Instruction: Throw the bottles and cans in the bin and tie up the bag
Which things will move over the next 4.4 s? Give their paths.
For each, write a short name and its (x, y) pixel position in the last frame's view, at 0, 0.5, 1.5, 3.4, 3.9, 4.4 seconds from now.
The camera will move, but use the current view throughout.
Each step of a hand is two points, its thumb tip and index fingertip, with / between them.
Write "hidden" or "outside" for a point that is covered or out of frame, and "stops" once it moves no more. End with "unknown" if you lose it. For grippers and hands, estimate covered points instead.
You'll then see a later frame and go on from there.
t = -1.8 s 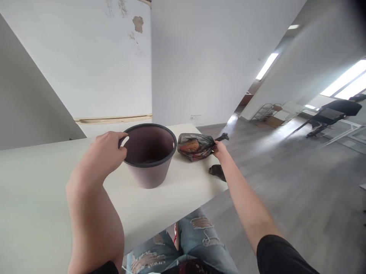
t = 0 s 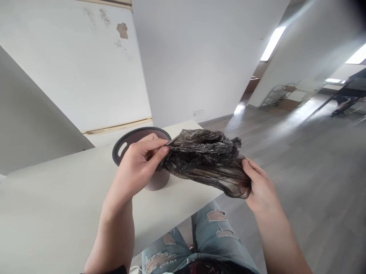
empty black bin liner: (205, 161) (194, 168) (220, 186) hidden hidden (156, 147)
left hand: (169, 146)/(172, 154) (174, 136)/(178, 140) (224, 194)/(216, 156) unknown
right hand: (241, 159)/(236, 159) (251, 169)/(263, 162) (236, 162)/(228, 165) unknown

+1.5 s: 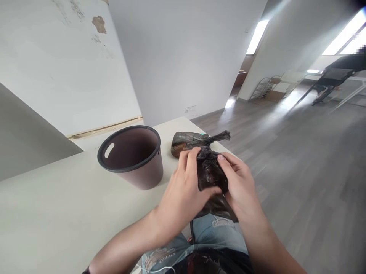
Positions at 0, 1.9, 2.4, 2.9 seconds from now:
empty black bin liner: (212, 179) hidden hidden (146, 146)

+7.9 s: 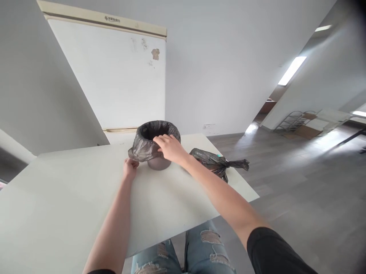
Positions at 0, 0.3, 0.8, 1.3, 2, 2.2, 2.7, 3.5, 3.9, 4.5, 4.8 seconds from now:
small mauve waste bin: (158, 146) (178, 135) (196, 133) stops
empty black bin liner: (154, 141) (176, 128) (198, 129) stops
filled black plastic bag: (210, 163) (210, 163) (210, 163) (191, 166) (159, 155) (159, 154) (160, 153) (157, 154) (157, 153) (158, 154) (157, 157)
left hand: (136, 153)/(132, 162) (134, 157)/(129, 164) (140, 161)/(133, 166) (150, 181)/(152, 182) (159, 164)/(159, 161) (156, 162)/(156, 161) (152, 159)/(152, 155) (145, 156)/(148, 153) (158, 161)/(158, 161) (151, 160)/(150, 160) (135, 154)/(135, 155)
right hand: (161, 148)/(154, 143) (181, 135)/(176, 129) (214, 139)/(208, 130) (202, 175)/(204, 173) (168, 164)/(164, 162) (169, 160)/(167, 162) (177, 156)/(174, 151) (175, 160)/(173, 157) (166, 164)/(163, 160) (161, 168)/(157, 165) (166, 168)/(170, 169)

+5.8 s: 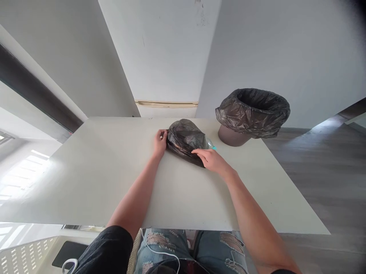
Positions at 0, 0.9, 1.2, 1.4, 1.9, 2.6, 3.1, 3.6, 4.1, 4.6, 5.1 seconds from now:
filled black plastic bag: (186, 141) (188, 140) (186, 139) (187, 143) (184, 144) (185, 145) (186, 146) (186, 149) (186, 147) (188, 149) (186, 145)
clear bottle with teal cap: hidden hidden hidden (207, 155) (207, 155) (206, 155) (224, 151) (106, 150) (100, 140) (95, 132) (94, 131)
left hand: (168, 131)/(168, 133) (172, 132)/(171, 132) (171, 132)/(170, 129) (171, 133)/(171, 129) (160, 129)/(164, 131) (161, 130)/(165, 131) (163, 130)/(167, 134) (165, 132)/(167, 138) stops
right hand: (199, 155)/(191, 154) (215, 140)/(211, 142) (199, 152)/(198, 152) (193, 168)/(185, 171) (206, 148)/(210, 150) (205, 160)/(207, 152) (239, 144)/(245, 139) (110, 131)/(118, 133) (105, 147)/(110, 134) (97, 150)/(109, 135) (105, 169)/(115, 150)

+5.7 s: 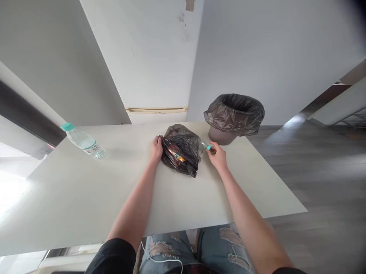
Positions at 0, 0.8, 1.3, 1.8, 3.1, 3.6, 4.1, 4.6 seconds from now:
clear bottle with teal cap: (204, 145) (214, 152) (216, 152) (114, 173) (57, 177) stops
right hand: (206, 151)/(208, 145) (212, 148)/(217, 144) (201, 158)/(206, 154) (107, 196)/(118, 169) (134, 176)/(133, 179) (187, 157)/(185, 156) (179, 162)/(179, 155) (181, 163)/(182, 148)

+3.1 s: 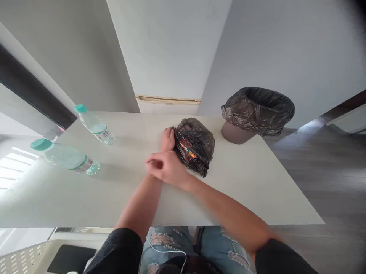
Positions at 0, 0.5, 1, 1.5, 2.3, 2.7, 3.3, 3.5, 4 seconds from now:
orange soda can: (188, 151) (188, 151) (192, 151) (193, 151) (151, 155) (141, 152) (130, 135) stops
right hand: (145, 166)/(144, 169) (199, 152)/(197, 151) (190, 156)/(191, 149) (192, 158)/(195, 143) (151, 158)/(155, 142) (138, 156)/(140, 142) (128, 145)/(133, 135) (129, 150)/(134, 136) (174, 150)/(171, 152)

